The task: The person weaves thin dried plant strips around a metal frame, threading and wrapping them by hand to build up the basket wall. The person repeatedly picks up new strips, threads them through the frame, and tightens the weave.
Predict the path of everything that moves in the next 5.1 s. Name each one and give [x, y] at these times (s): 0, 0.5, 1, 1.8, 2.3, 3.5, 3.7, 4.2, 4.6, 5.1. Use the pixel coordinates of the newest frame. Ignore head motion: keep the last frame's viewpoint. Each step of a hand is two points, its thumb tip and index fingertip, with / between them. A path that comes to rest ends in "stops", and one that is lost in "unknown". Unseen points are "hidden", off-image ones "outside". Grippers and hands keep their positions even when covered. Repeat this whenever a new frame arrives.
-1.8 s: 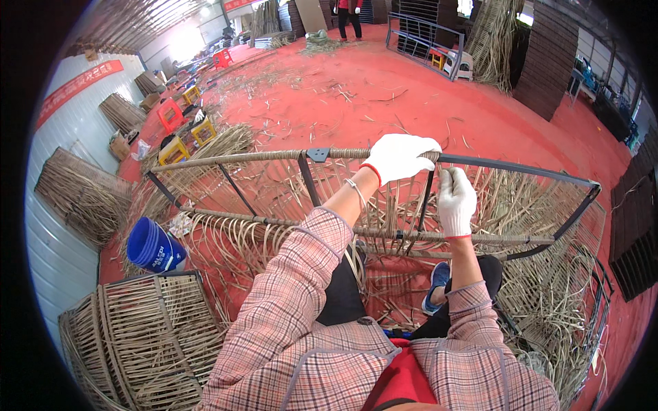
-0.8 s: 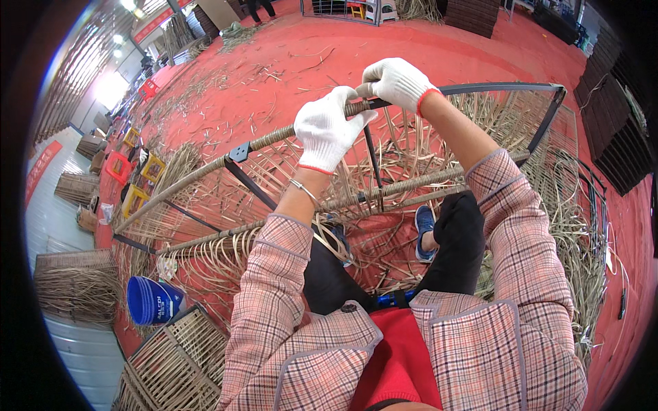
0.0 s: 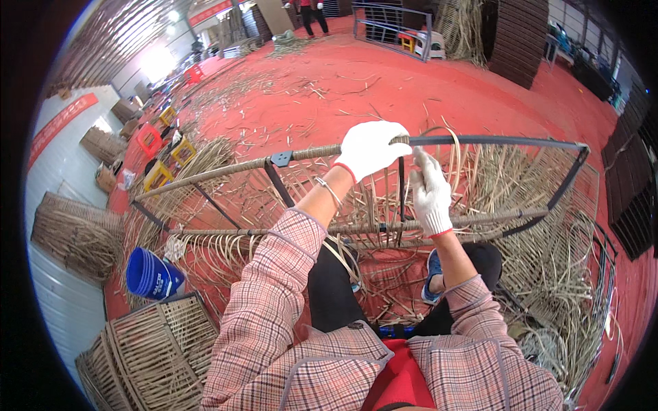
metal basket frame with woven strips: [344, 197] [345, 197] [353, 201] [343, 199] [340, 200] [337, 218] [341, 212] [343, 196] [351, 194] [352, 193]
long dried plant strip: [437, 130] [423, 166] [408, 128] [428, 142] [428, 183] [417, 231] [491, 212] [473, 146] [463, 121] [429, 130]
left hand: [408, 150]/[402, 139] [410, 153]/[404, 140] [409, 155]/[401, 131] [418, 151]/[415, 141] [420, 147]/[416, 138] [406, 165]/[400, 157] [406, 162]/[402, 151] [408, 152]/[404, 140] [409, 149]/[404, 135] [408, 152]/[401, 140]
right hand: [412, 171]/[415, 148] [418, 185]/[421, 186] [406, 104]/[410, 110] [433, 155]/[438, 158] [430, 225]/[432, 218] [451, 284]/[432, 320] [497, 380]/[468, 353] unknown

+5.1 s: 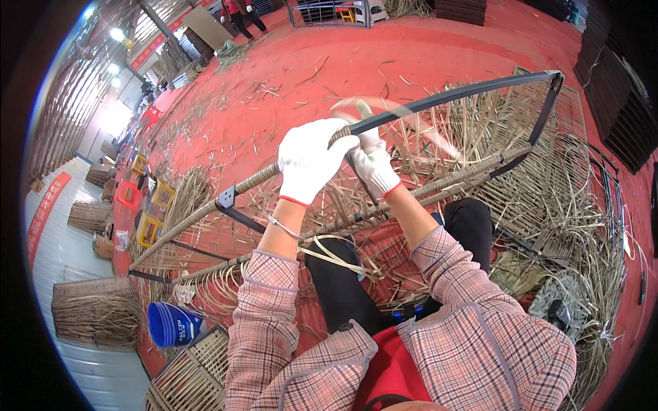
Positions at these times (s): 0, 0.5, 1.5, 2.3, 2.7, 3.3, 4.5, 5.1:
long dried plant strip: [375, 103] [406, 118] [471, 118] [409, 75] [389, 118] [376, 159] [344, 95] [459, 75]
left hand: [352, 139]/[342, 128] [354, 151]/[344, 128] [357, 140]/[353, 123] [356, 139]/[348, 126] [359, 142]/[350, 126] [361, 140]/[349, 128] [368, 137]/[353, 122] [365, 136]/[358, 125]
right hand: [346, 137]/[350, 117] [375, 149]/[379, 166] [603, 188]/[598, 192] [357, 132]/[360, 106] [368, 160]/[367, 158] [392, 196]/[384, 206] [310, 55]/[307, 59] [565, 56]/[568, 73]

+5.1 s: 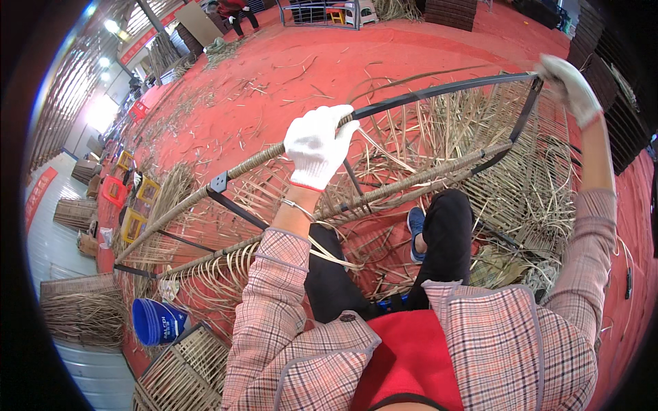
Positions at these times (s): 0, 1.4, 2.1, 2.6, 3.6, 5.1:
metal basket frame with woven strips: [300, 187] [305, 190] [305, 190] [315, 187] [329, 192] [317, 166]
long dried plant strip: [442, 73] [387, 127] [370, 158] [352, 163] [360, 222] [349, 163]
left hand: [353, 124]/[347, 113] [344, 144]/[342, 121] [356, 182]/[348, 172] [363, 184]/[366, 179] [358, 210]/[361, 194] [372, 187]/[358, 169]
right hand: [543, 55]/[546, 71] [357, 162]/[356, 161] [370, 189]/[370, 190] [372, 190]/[372, 192] [373, 216]/[372, 217] [381, 230]/[384, 231]

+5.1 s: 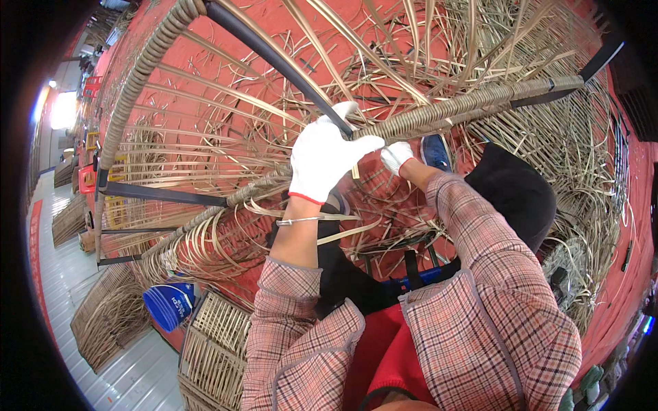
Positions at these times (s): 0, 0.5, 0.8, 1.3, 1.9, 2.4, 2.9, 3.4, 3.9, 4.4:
metal basket frame with woven strips: [272, 139] [277, 126] [280, 124] [262, 141] [258, 155] [258, 164] [272, 172] [266, 175] [249, 184] [246, 166]
long dried plant strip: [334, 74] [330, 71] [322, 72] [327, 49] [349, 44] [354, 25] [421, 63] [410, 58] [406, 70] [402, 42]
left hand: [378, 143]/[350, 108] [376, 140]/[351, 104] [374, 141]/[352, 106] [368, 146]/[359, 125] [374, 142]/[369, 117] [380, 139]/[370, 121] [386, 144]/[381, 143] [384, 144]/[378, 147] [385, 139]/[381, 135] [397, 132]/[381, 114]
right hand: [385, 159]/[389, 159] [378, 162]/[379, 164] [378, 164]/[380, 166] [385, 166]/[389, 167] [376, 119]/[372, 112] [370, 103]/[377, 98] [388, 114]/[390, 105] [394, 148]/[396, 141] [395, 158]/[399, 157] [390, 95]/[396, 113]

